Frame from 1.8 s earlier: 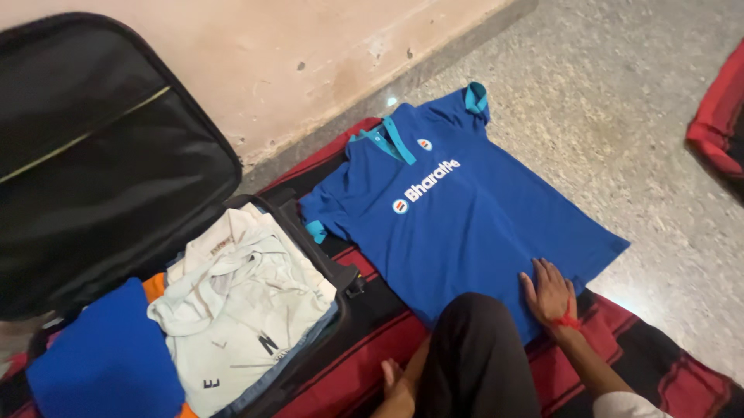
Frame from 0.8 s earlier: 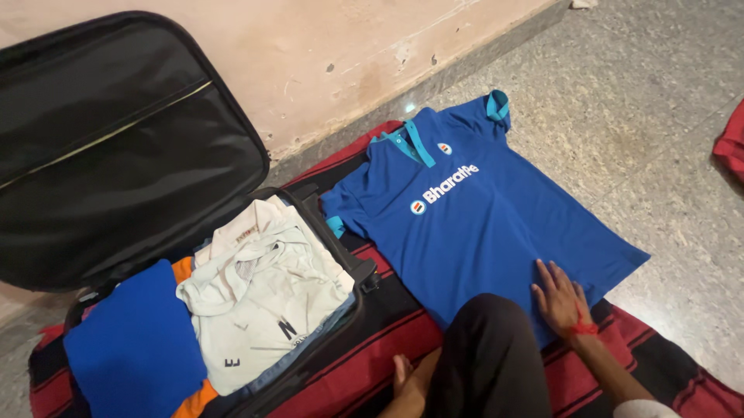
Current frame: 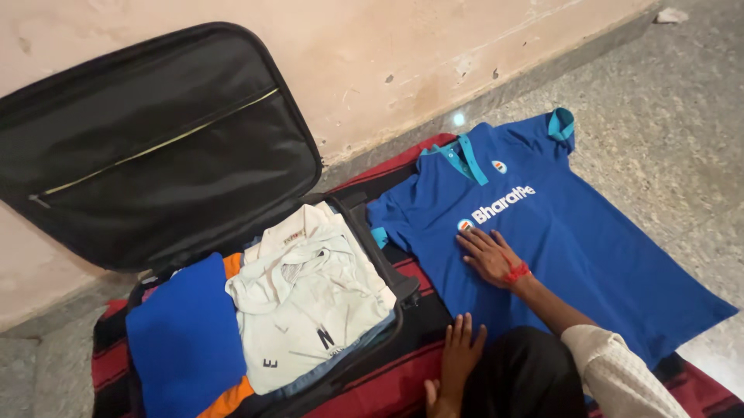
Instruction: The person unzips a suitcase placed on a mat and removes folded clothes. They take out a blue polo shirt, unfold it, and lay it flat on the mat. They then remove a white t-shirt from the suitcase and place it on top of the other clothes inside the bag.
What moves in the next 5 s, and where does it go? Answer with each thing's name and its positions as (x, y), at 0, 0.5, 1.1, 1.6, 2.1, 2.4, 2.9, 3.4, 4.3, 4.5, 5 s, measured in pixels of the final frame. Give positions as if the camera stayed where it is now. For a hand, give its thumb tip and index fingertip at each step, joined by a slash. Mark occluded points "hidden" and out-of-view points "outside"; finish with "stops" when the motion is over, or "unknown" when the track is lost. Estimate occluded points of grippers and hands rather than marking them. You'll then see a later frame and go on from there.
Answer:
left hand: (480, 337)/(484, 319) (484, 339)/(486, 320) (499, 344)/(495, 323) (497, 338)/(491, 331) (495, 341)/(490, 331) (494, 340)/(490, 330) (491, 339)/(490, 321) (429, 352)/(461, 319) (325, 332)/(314, 308) (303, 330)/(269, 304) (303, 331)/(272, 303)
right hand: (466, 259)/(458, 236) (454, 228)/(453, 217) (391, 191)/(388, 185) (391, 195)/(383, 175) (391, 197)/(388, 174) (386, 192)/(390, 180) (425, 207)/(417, 201) (442, 248)/(439, 243) (430, 248)/(426, 246) (426, 247)/(421, 243) (385, 265)/(383, 247)

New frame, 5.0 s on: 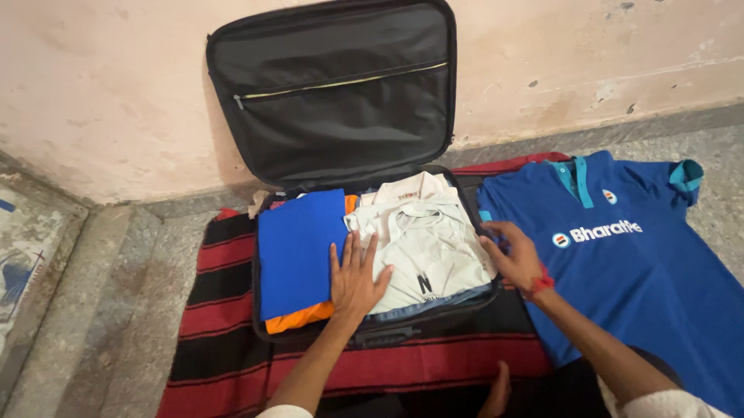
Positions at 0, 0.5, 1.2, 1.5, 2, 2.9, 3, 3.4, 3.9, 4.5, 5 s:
white t-shirt with black letters: (427, 255) (427, 255) (416, 246) (419, 242) (429, 249) (427, 255) (419, 246) (378, 250) (334, 259) (293, 260) (291, 264)
left hand: (390, 267)/(372, 234) (392, 268)/(372, 244) (394, 274)/(394, 261) (394, 252)/(390, 247) (433, 261)/(426, 263) (383, 237)/(376, 226) (372, 233)/(365, 224) (330, 254)/(328, 254) (265, 254)/(270, 254) (251, 252)/(258, 242) (254, 256)/(259, 248)
right hand: (483, 240)/(484, 224) (430, 295)/(413, 264) (438, 277)/(436, 267) (432, 276)/(426, 277) (450, 256)/(456, 252) (440, 272)/(467, 223) (436, 264)/(461, 214) (422, 240)/(419, 221) (427, 246)/(419, 222) (389, 222)/(367, 204) (376, 212)/(370, 186)

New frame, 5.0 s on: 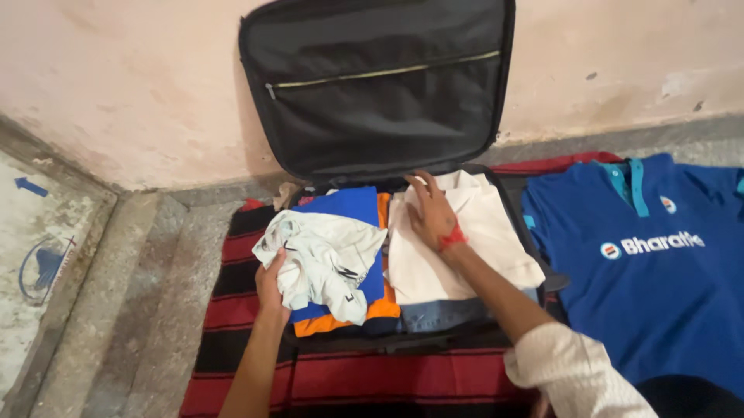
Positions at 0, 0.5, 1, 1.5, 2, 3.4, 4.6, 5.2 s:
white t-shirt with black letters: (321, 261) (321, 259) (325, 253) (409, 258) stops
left hand: (284, 250)/(289, 242) (284, 248)/(289, 241) (303, 239)/(310, 233) (384, 251)/(393, 241) (372, 261)/(365, 242) (351, 258)/(360, 257) (366, 264)/(365, 256) (366, 266)/(366, 259)
right hand: (410, 214)/(406, 186) (445, 259)/(458, 220) (451, 270)/(462, 238) (457, 256)/(442, 243) (439, 263)/(450, 211) (475, 258)/(469, 246) (387, 259)/(389, 246) (390, 262)/(390, 251)

